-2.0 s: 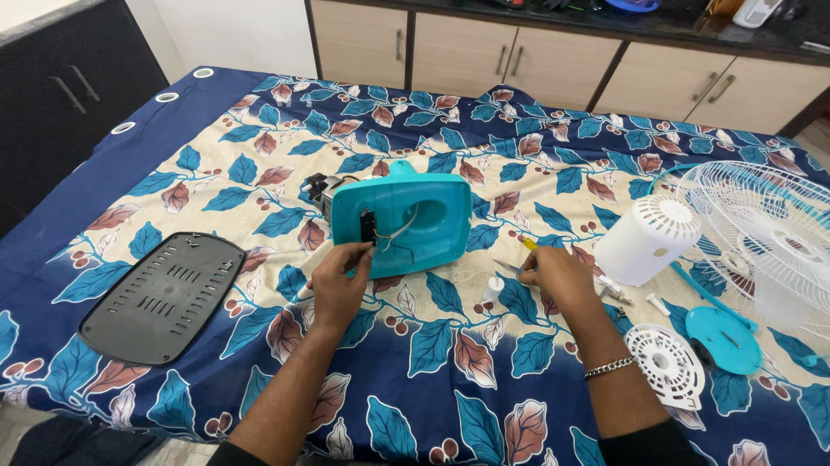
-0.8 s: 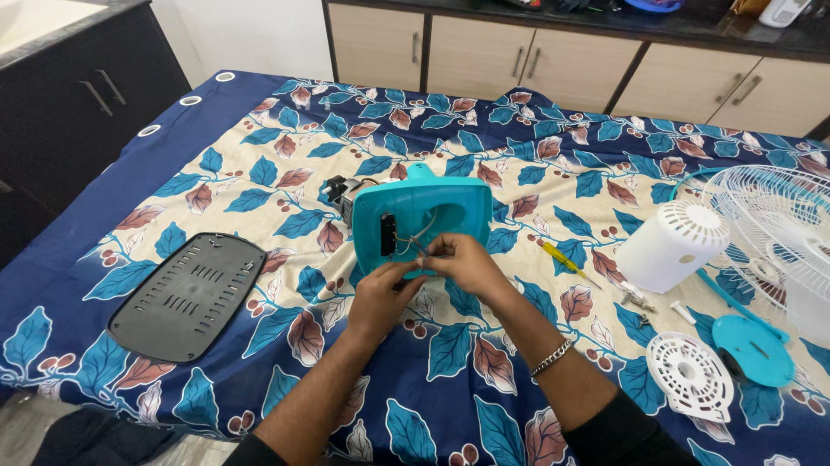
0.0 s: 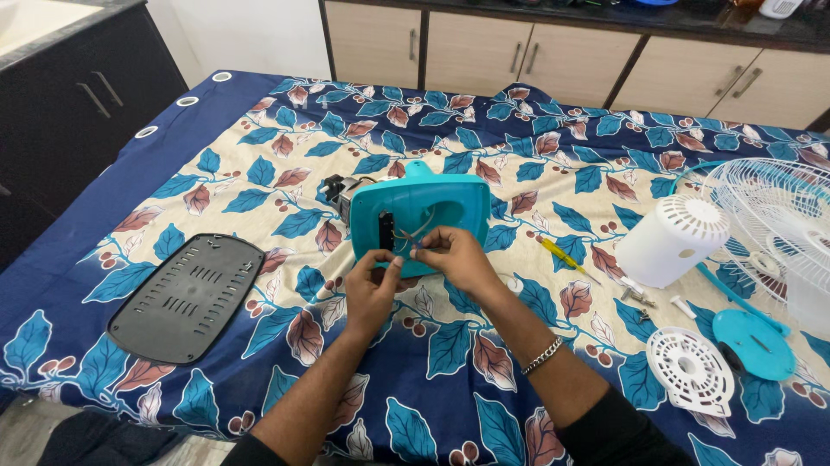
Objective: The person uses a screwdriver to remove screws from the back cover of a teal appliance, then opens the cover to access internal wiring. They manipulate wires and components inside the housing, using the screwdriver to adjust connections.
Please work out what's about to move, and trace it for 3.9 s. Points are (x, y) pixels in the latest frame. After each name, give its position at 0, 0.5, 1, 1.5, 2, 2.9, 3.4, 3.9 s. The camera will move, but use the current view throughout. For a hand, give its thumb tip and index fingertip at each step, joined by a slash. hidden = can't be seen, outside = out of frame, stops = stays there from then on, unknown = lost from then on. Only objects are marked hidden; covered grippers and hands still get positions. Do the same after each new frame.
small metal scissors: (420, 249) (422, 249) (518, 243) (519, 271) stops
left hand: (400, 262)/(398, 261) (409, 269)/(410, 264) (410, 270)/(409, 265) (403, 267)/(406, 261) (402, 266)/(405, 260) (397, 266)/(393, 250) (395, 260)/(405, 277) (402, 270)/(393, 267)
right hand: (416, 253)/(423, 250) (418, 257)/(425, 254) (519, 260)/(527, 250) (534, 270)/(530, 268) (432, 274)/(423, 250) (409, 258)/(412, 250) (420, 267)/(415, 261) (412, 267)/(412, 257)

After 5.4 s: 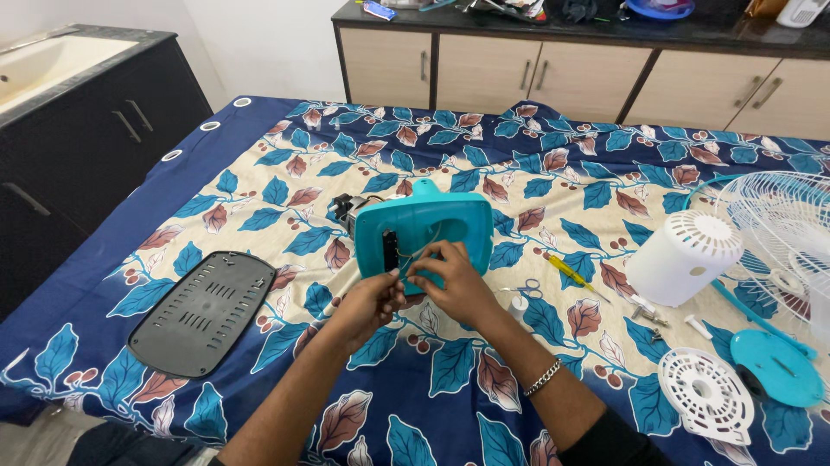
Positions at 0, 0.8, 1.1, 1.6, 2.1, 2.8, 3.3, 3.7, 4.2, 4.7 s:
left hand: (393, 271)/(400, 289) (391, 267)/(404, 287) (395, 278)/(402, 291) (406, 297)/(395, 291) (394, 279)/(402, 289) (395, 266)/(406, 291) (404, 285)/(396, 283) (391, 268)/(406, 292) (396, 278)/(405, 289) (399, 286)/(392, 277)

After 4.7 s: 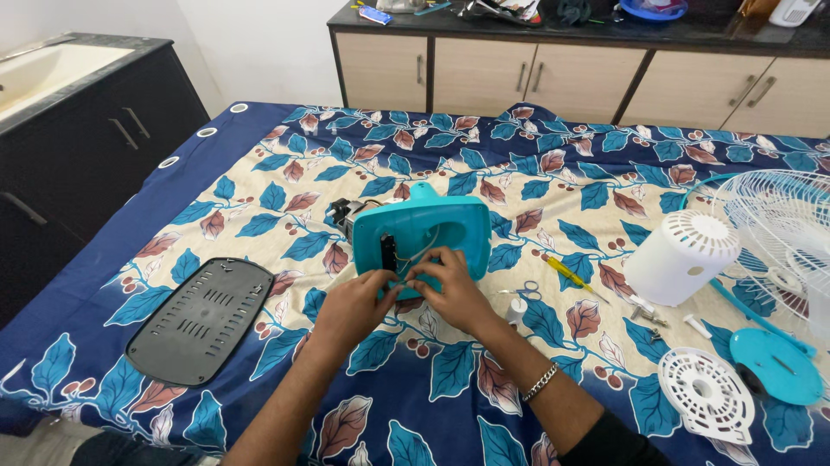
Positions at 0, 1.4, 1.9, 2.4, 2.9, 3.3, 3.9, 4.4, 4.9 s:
left hand: (398, 290)/(391, 281) (393, 282)/(399, 295) (399, 284)/(400, 298) (397, 294)/(391, 290) (396, 280)/(402, 291) (402, 294)/(397, 290) (397, 284)/(405, 298) (400, 300)/(393, 296) (398, 286)/(408, 298)

